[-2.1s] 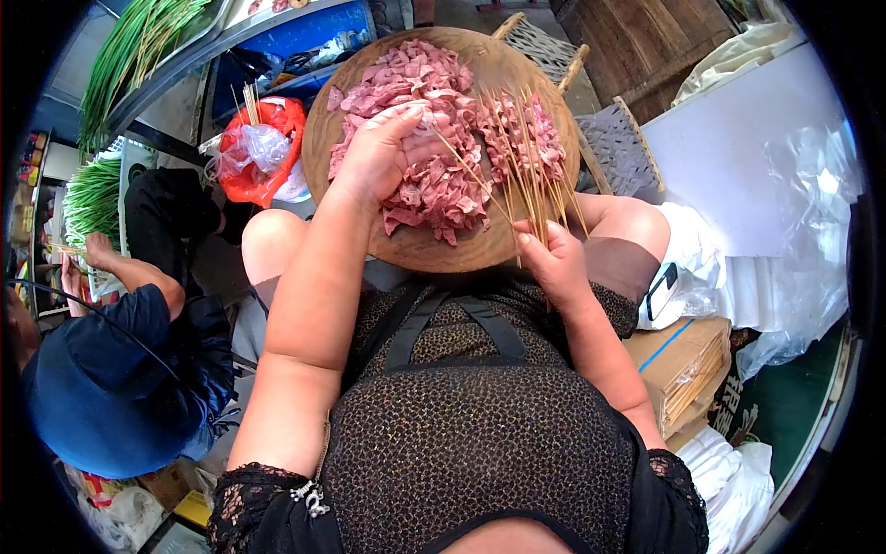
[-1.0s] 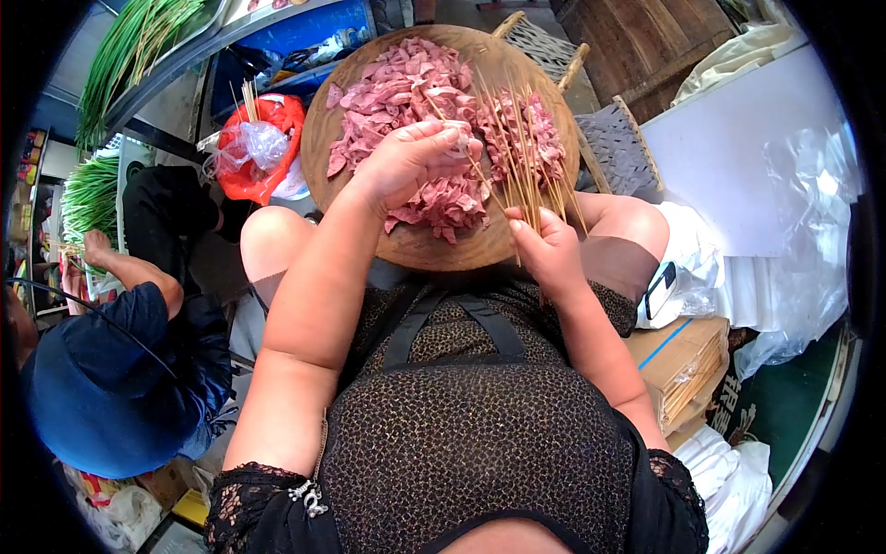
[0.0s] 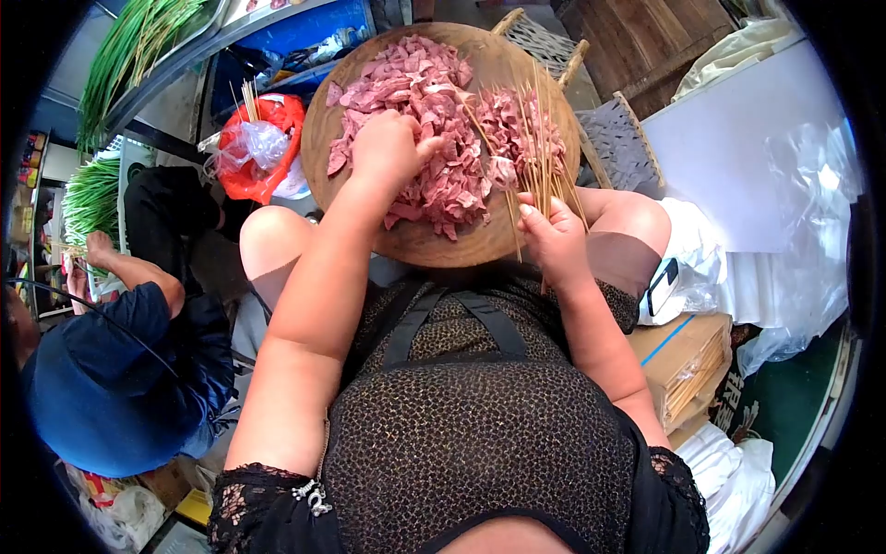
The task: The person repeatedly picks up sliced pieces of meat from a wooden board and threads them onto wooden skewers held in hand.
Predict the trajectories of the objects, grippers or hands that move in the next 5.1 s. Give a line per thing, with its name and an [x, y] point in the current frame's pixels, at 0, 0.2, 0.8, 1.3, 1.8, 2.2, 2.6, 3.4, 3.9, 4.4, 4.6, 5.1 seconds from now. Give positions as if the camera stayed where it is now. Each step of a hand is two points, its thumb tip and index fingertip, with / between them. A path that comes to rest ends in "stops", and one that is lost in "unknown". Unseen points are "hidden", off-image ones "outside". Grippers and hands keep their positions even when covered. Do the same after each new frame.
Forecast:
bundle of wooden skewers: [541, 159] [542, 161] [518, 171] [521, 174] [534, 175] [531, 176] [517, 173] [526, 160] [530, 166] [512, 173] [512, 173] [521, 172]
wooden meat skewer: [489, 148] [490, 148] [457, 155] [461, 161] [467, 164] [466, 166] [459, 162] [472, 151] [475, 153] [457, 163] stops
pale fatty meat slice: [501, 170] [502, 173] [482, 188] [489, 193] [498, 197] [497, 199] [485, 195] [489, 176] [495, 183] [482, 192] stops
pink meat slice: hidden hidden [399, 105] [403, 110] [412, 113] [416, 116] [416, 113] [454, 132] [484, 167] hidden hidden hidden
pink meat slice: hidden hidden hidden hidden hidden hidden hidden hidden [385, 128] [401, 108] [401, 107] [423, 122]
left hand: [435, 139]/[414, 135] [429, 141]/[416, 134] [393, 99]/[402, 91] [405, 105]/[405, 96] [418, 113]/[423, 105] [413, 105]/[426, 104] [411, 106]/[423, 101] [445, 124]/[455, 120] [389, 134]/[375, 132] [394, 104]/[400, 96] [391, 99]/[401, 97] [414, 109]/[422, 107]
right hand: [527, 207]/[520, 198] [528, 210]/[521, 201] [511, 223]/[503, 214] [519, 229]/[512, 220] [534, 228]/[527, 218] [530, 231]/[523, 221] [513, 228]/[507, 219] [515, 213]/[509, 203] [521, 219]/[514, 209] [508, 226]/[500, 217] [508, 225]/[502, 216] [515, 227]/[509, 219]

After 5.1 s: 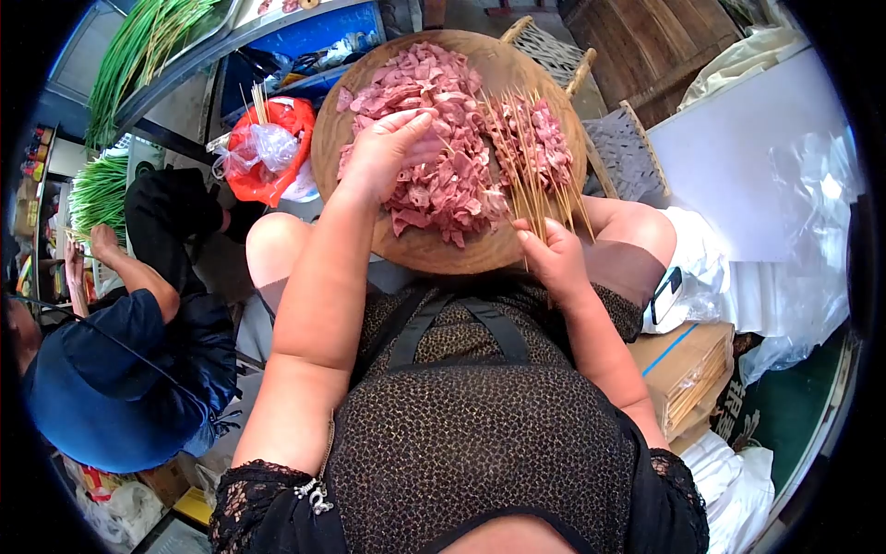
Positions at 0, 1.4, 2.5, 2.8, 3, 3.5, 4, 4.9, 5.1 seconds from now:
bundle of wooden skewers: [529, 181] hidden [523, 188] [524, 187] [526, 187] [526, 184] [561, 167] [540, 181] [539, 182]
wooden meat skewer: [471, 170] hidden [469, 173] [470, 174] [472, 174] [473, 172] [512, 151] [485, 167] [483, 168]
pale fatty meat slice: [496, 201] hidden [492, 204] [494, 205] [496, 205] [494, 201] [526, 178] [509, 199] [506, 201]
pink meat slice: hidden hidden [420, 122] [426, 125] [428, 126] [436, 133] [510, 145] hidden hidden
left hand: [425, 117]/[433, 115] [426, 179]/[421, 172] [416, 111]/[427, 113] [423, 114]/[430, 114] [422, 115]/[436, 115] [435, 120]/[444, 119] [451, 127]/[448, 123] [420, 104]/[424, 98] [421, 108]/[428, 99]

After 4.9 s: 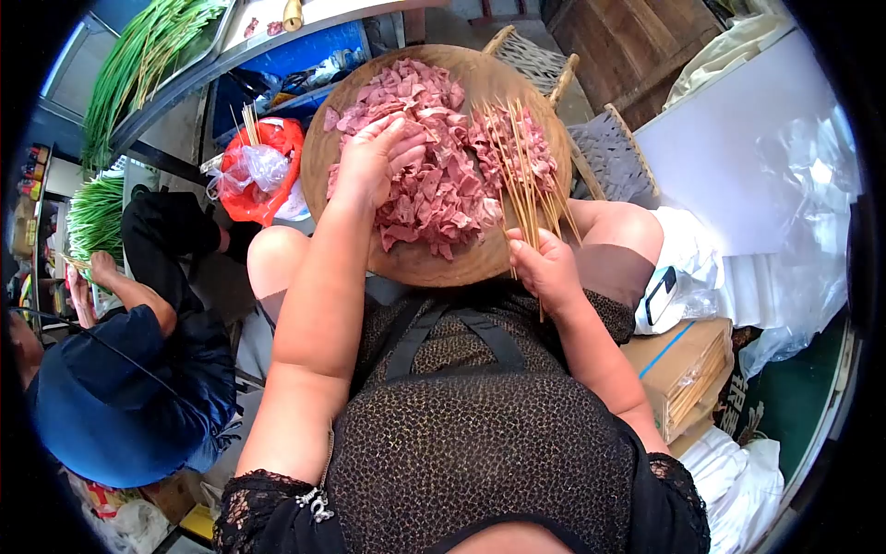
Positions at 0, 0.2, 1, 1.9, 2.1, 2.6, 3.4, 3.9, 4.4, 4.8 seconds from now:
bundle of wooden skewers: [522, 191] [521, 191] [525, 190] [490, 184] [493, 184] [483, 181] [552, 162] [566, 165] [502, 192] [508, 194]
wooden meat skewer: [467, 180] [465, 181] [463, 185] [444, 170] [445, 171] [445, 173] [499, 137] [514, 161] hidden hidden
pink meat slice: [408, 129] [411, 131] [431, 151] hidden hidden hidden hidden hidden hidden hidden
left hand: [401, 122]/[405, 116] [402, 126]/[409, 117] [421, 140]/[429, 132] [392, 118]/[411, 108] [402, 120]/[423, 113] [417, 135]/[429, 133] [363, 110]/[386, 105] [435, 185]/[423, 179] [406, 134]/[412, 127] [393, 131]/[405, 124]
right hand: [516, 243]/[509, 236] [515, 244]/[509, 237] [522, 245]/[516, 236] [488, 237]/[481, 232] [489, 238]/[484, 233] [475, 235]/[469, 230] [537, 210]/[534, 199] [575, 214]/[574, 212] [505, 245]/[495, 249] [504, 243]/[498, 233]

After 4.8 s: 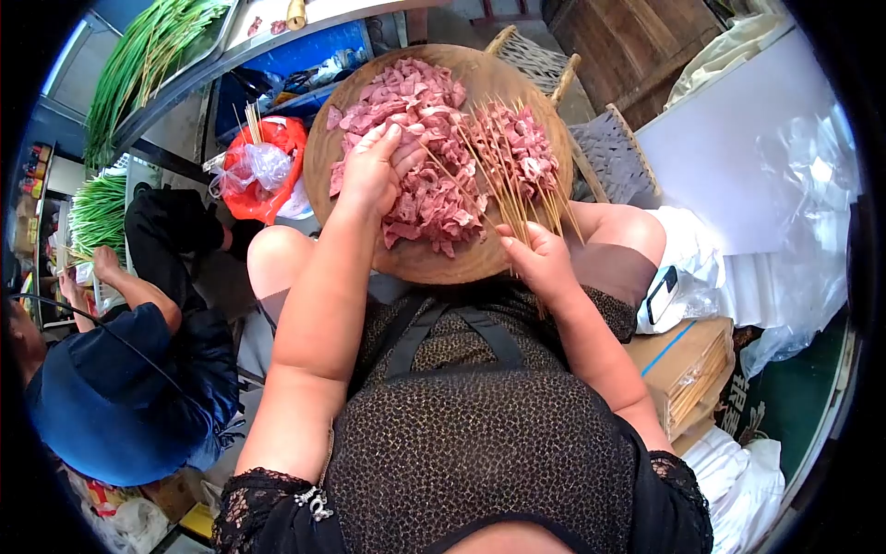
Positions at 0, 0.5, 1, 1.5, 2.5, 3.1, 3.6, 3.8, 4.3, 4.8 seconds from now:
bundle of wooden skewers: [509, 191] [524, 193] [524, 193] [518, 191] [511, 188] [511, 191] [509, 187] [512, 185] [525, 179] [520, 182]
wooden meat skewer: [458, 181] [466, 185] [466, 184] [471, 186] [456, 179] [457, 185] [456, 179] [462, 177] [472, 168] [468, 170]
pink meat slice: [407, 137] [425, 146] [432, 150] [457, 168] [481, 214] [482, 219] [478, 210] [480, 207] hidden hidden
pink meat slice: hidden hidden hidden hidden [403, 135] [413, 140] [425, 143] [437, 148] [483, 185] hidden
left hand: [396, 129]/[407, 122] [419, 135]/[426, 132] [419, 138]/[438, 142] [442, 150]/[460, 159] [395, 133]/[406, 135] [402, 129]/[421, 133] [413, 129]/[429, 131] [421, 134]/[441, 134] [394, 144]/[395, 136] [405, 177]/[398, 170]
right hand: [506, 240]/[500, 230] [521, 242]/[513, 230] [524, 242]/[518, 232] [512, 245]/[504, 235] [505, 238]/[498, 229] [507, 243]/[500, 235] [502, 239]/[496, 227] [502, 234]/[496, 223] [511, 222]/[506, 211] [509, 228]/[503, 217]

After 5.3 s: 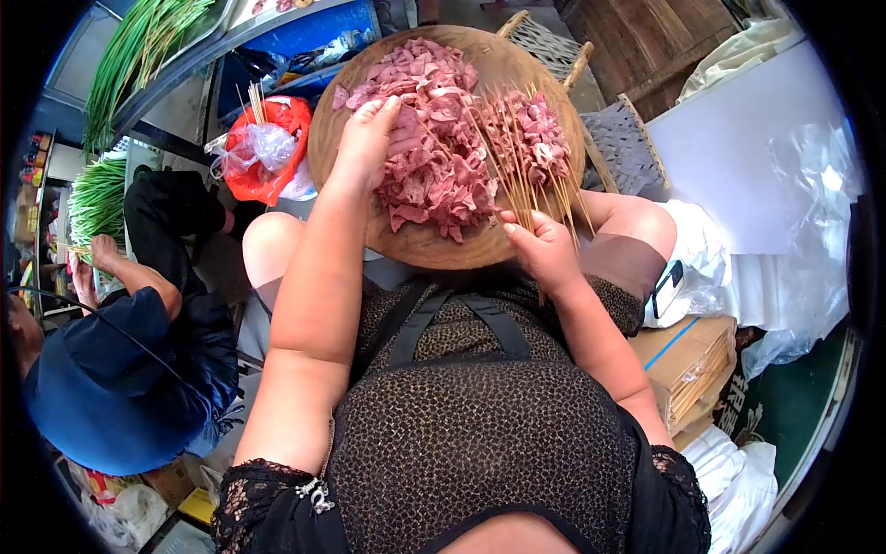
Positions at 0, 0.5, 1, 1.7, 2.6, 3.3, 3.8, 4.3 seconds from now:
bundle of wooden skewers: [516, 177] [517, 177] [519, 173] [529, 170] [539, 167] [518, 175] stops
wooden meat skewer: [458, 169] [458, 167] [461, 165] [473, 160] [485, 152] [460, 166] [458, 166] [464, 162]
pink meat slice: [404, 122] [413, 120] [431, 128] [447, 128] [489, 158] hidden hidden hidden
pink meat slice: hidden hidden hidden hidden hidden [408, 116] [415, 123] [439, 133]
left hand: [397, 101]/[404, 101] [411, 107]/[417, 108] [425, 111]/[432, 112] [428, 113]/[445, 113] [423, 149]/[421, 145] [401, 106]/[410, 101] [412, 111]/[424, 109] [431, 118]/[440, 116]
right hand: [509, 227]/[502, 216] [509, 225]/[503, 215] [511, 224]/[505, 213] [521, 222]/[514, 211] [528, 213]/[521, 203] [512, 226]/[504, 217] [508, 226]/[503, 216] [509, 219]/[504, 208]

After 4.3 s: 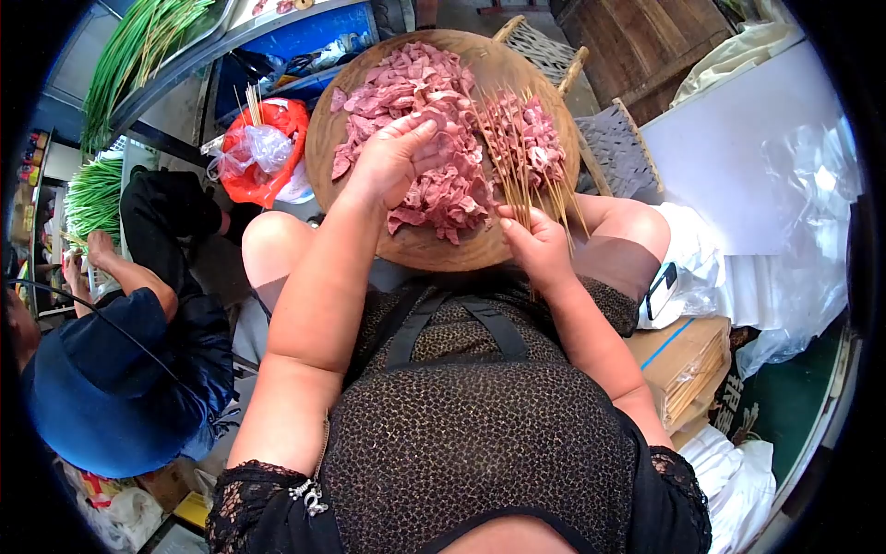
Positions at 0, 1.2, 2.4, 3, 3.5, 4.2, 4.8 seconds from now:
bundle of wooden skewers: [515, 173] [488, 175] [549, 142] [585, 148] [604, 127] [578, 135] [597, 140]
wooden meat skewer: [461, 165] [452, 170] [507, 131] [541, 122] [541, 144] hidden hidden
pink meat slice: [438, 136] [451, 170] hidden hidden hidden hidden hidden
left hand: [429, 121]/[438, 119] [422, 118]/[430, 115] [497, 86]/[513, 91] [481, 117]/[477, 111] [522, 169]/[488, 152] [542, 141]/[519, 138] [493, 123]/[493, 109]
right hand: [506, 221]/[501, 210] [482, 227]/[474, 219] [541, 188]/[530, 181] [585, 183]/[580, 165] [599, 184]/[593, 175] [578, 182]/[573, 175] [592, 190]/[587, 178]

